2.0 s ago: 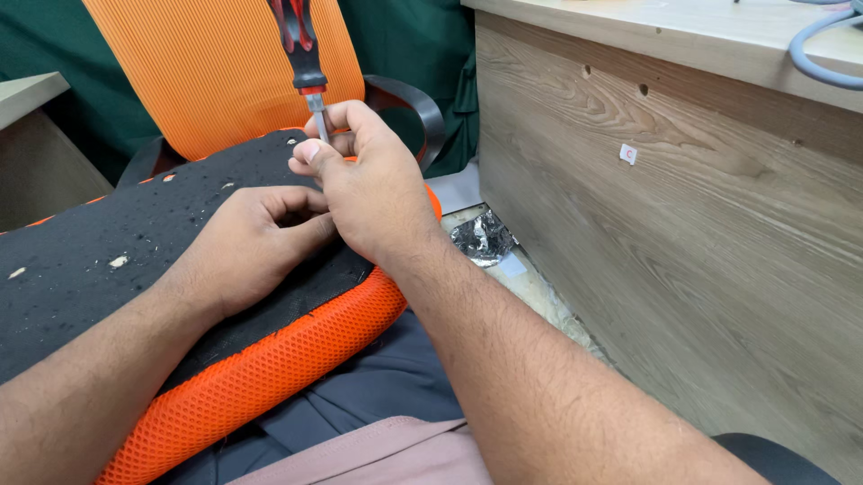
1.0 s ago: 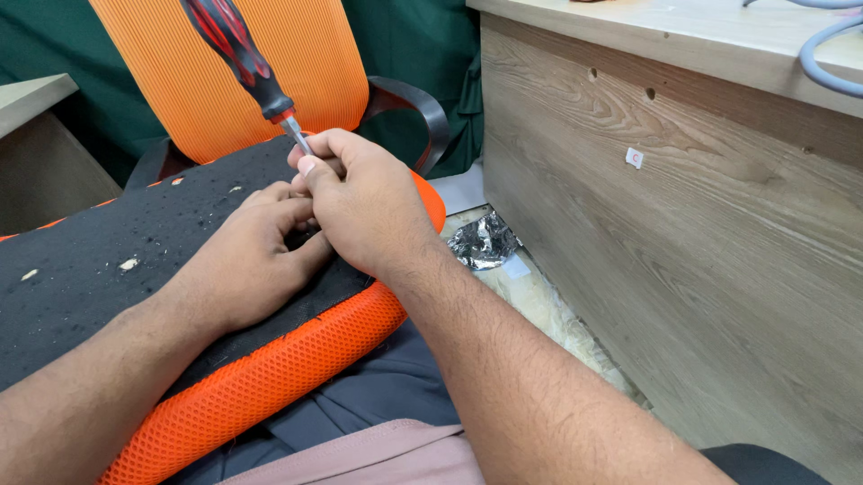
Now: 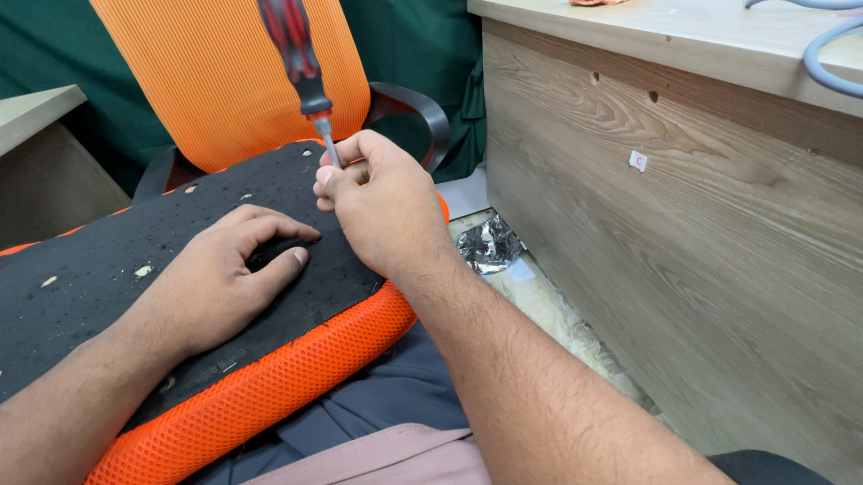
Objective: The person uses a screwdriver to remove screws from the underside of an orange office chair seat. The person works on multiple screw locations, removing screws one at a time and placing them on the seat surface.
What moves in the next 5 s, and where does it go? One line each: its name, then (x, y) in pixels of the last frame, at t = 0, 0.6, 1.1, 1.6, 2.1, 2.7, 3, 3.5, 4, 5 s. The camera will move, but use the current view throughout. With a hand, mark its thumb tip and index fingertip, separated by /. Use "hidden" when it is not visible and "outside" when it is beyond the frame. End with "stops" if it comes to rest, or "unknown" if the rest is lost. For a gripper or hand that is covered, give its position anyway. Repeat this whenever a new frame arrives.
red and black screwdriver: (310, 86) (304, 94) (316, 93) (302, 97) (272, 104) (338, 91) (321, 90) (329, 90) (320, 93) (316, 99)
left hand: (307, 256)/(314, 235) (301, 259)/(311, 240) (301, 259)/(310, 239) (299, 260)/(311, 239) (290, 258)/(296, 241) (264, 262)/(220, 242) (263, 267)/(222, 242) stops
right hand: (325, 170)/(325, 169) (328, 170)/(325, 171) (325, 165)/(318, 173) (321, 174)/(326, 175) (315, 185)/(316, 177) (340, 161)/(325, 163) (339, 159)/(323, 157) (336, 161)/(322, 156) (336, 177)/(335, 176) (327, 163)/(326, 176)

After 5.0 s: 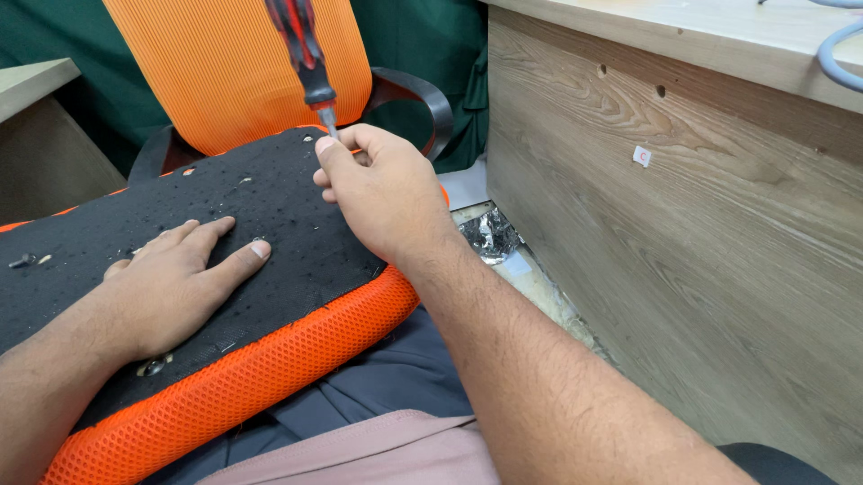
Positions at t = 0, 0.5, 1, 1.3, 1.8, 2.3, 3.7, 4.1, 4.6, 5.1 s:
red and black screwdriver: (314, 81) (285, 88) (291, 86) (322, 78) (360, 77) (312, 85) (318, 84) (316, 81) (320, 78) (323, 83)
left hand: (261, 255)/(218, 232) (261, 253)/(220, 230) (261, 254)/(218, 231) (260, 252)/(219, 230) (259, 252)/(217, 231) (260, 254)/(218, 230) (241, 249)/(222, 226) (237, 250)/(209, 224) (248, 248)/(217, 214) (252, 253)/(222, 223)
right hand: (325, 147)/(324, 162) (327, 159)/(319, 147) (326, 157)/(320, 155) (325, 147)/(321, 148) (347, 134)/(331, 139) (326, 152)/(328, 154) (327, 145)/(323, 154) (324, 153)/(333, 152) (336, 159)/(340, 158) (345, 150)/(336, 152)

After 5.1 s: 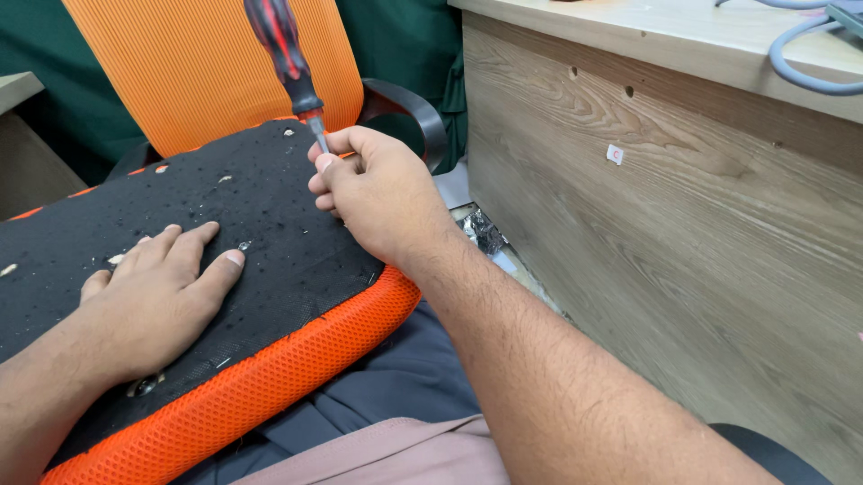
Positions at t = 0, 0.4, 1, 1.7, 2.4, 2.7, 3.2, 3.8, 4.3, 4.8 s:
red and black screwdriver: (299, 89) (290, 95) (319, 90) (329, 85) (309, 91) (306, 93) (326, 98) (309, 96) (303, 104) (338, 95)
orange chair seat with black underside: (173, 275) (180, 275) (188, 276) (191, 277) (192, 274) (190, 273) (187, 271) (195, 270) (199, 273) (192, 273)
left hand: (234, 260)/(203, 231) (241, 264)/(212, 232) (247, 264)/(221, 235) (248, 265)/(225, 241) (247, 265)/(228, 241) (246, 267)/(221, 238) (252, 267)/(224, 227) (257, 259)/(234, 233) stops
right hand: (324, 154)/(315, 156) (315, 155)/(318, 174) (327, 153)/(331, 176) (343, 154)/(332, 162) (329, 169)/(330, 173) (327, 174)/(334, 174) (337, 177)/(336, 170) (333, 171)/(349, 168) (333, 179)/(343, 181) (359, 165)/(352, 169)

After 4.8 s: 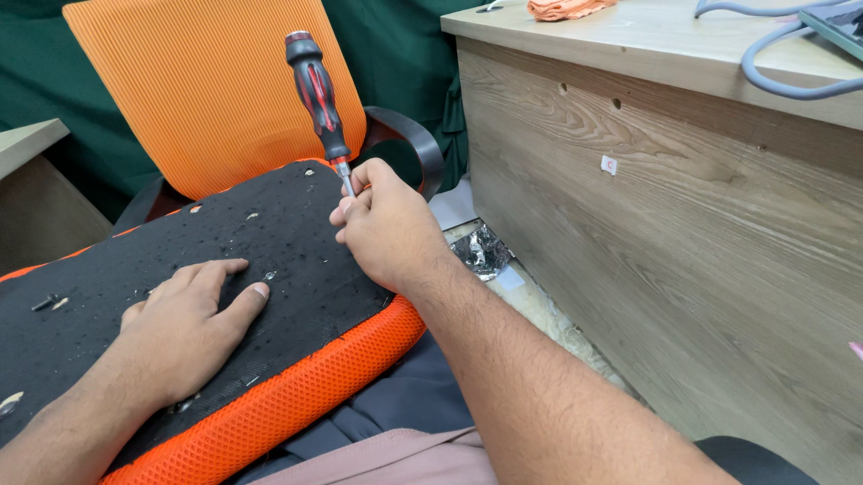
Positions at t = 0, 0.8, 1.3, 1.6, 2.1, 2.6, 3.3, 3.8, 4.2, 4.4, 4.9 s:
red and black screwdriver: (329, 132) (305, 133) (305, 134) (311, 134) (274, 133) (274, 132) (318, 127) (322, 128) (335, 128) (292, 115) (305, 104)
left hand: (261, 292)/(237, 268) (260, 292)/(238, 269) (328, 287)/(337, 262) (363, 256)/(342, 260) (345, 263)/(349, 253) (333, 280)/(354, 255) (326, 284)/(352, 257) (335, 283)/(350, 264) (331, 283)/(355, 260) stops
right hand: (351, 196)/(346, 200) (342, 199)/(332, 200) (331, 208)/(335, 197) (330, 206)/(332, 196) (287, 153)/(283, 159) (283, 158)/(288, 167) (305, 142)/(304, 162) (291, 160)/(321, 182) (301, 147)/(305, 174) (255, 132)/(277, 150) (260, 133)/(308, 160)

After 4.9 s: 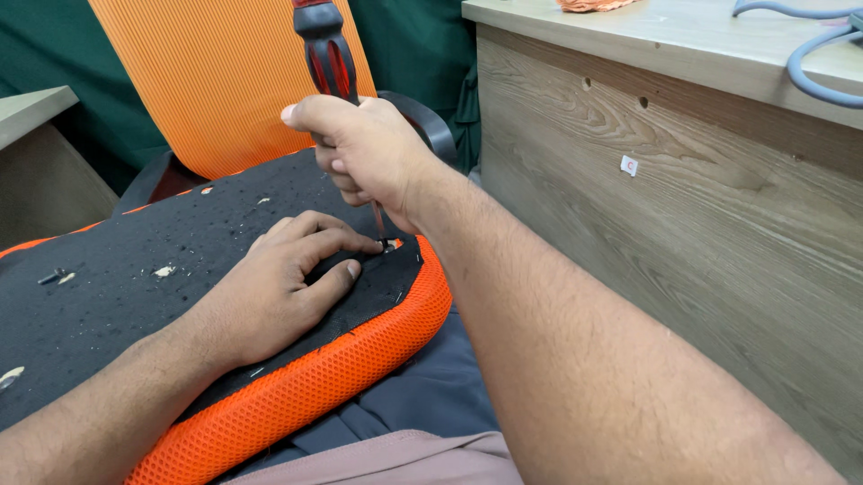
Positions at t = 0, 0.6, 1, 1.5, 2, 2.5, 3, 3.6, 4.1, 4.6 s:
red and black screwdriver: (338, 86) (344, 95) (285, 107) (356, 86) (338, 76) (351, 77) (376, 106) (271, 88) (277, 191) (266, 188)
left hand: (354, 274)/(378, 250) (357, 273)/(376, 252) (354, 274)/(371, 253) (359, 274)/(373, 254) (355, 275)/(377, 252) (361, 273)/(376, 252) (355, 275)/(378, 252) (286, 280)/(271, 239) (84, 348)/(87, 323) (77, 330)/(77, 324)
right hand: (290, 114)/(338, 144) (292, 109)/(309, 124) (236, 149)/(269, 162) (318, 85)/(326, 125) (274, 80)/(314, 123) (302, 73)/(324, 112) (344, 111)/(345, 151) (246, 105)/(269, 124) (211, 181)/(231, 216) (211, 203)/(241, 220)

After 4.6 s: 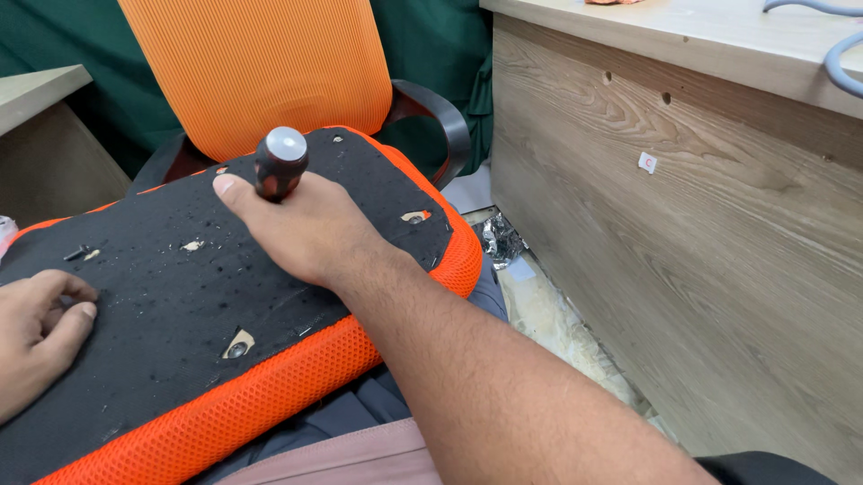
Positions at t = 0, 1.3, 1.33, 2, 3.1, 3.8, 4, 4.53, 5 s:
red and black screwdriver: (279, 170) (224, 138) (222, 138) (194, 154) (173, 156) (127, 178) (143, 183) (143, 185) (177, 176)
orange chair seat with black underside: (232, 275) (234, 252) stops
left hand: (89, 307)/(89, 301) (245, 312)/(250, 305) (245, 315)/(248, 307) (247, 315)/(223, 322) (240, 325)/(212, 327) (227, 306)/(227, 298) (220, 293)/(239, 296) (225, 292)/(240, 287) (225, 288)/(227, 303)
right hand: (224, 183)/(253, 202) (180, 127)/(207, 162) (178, 127)/(205, 164) (169, 169)/(185, 188) (167, 181)/(183, 186) (152, 214)/(163, 199) (158, 215)/(160, 203) (158, 214)/(165, 214) (158, 223)/(164, 226)

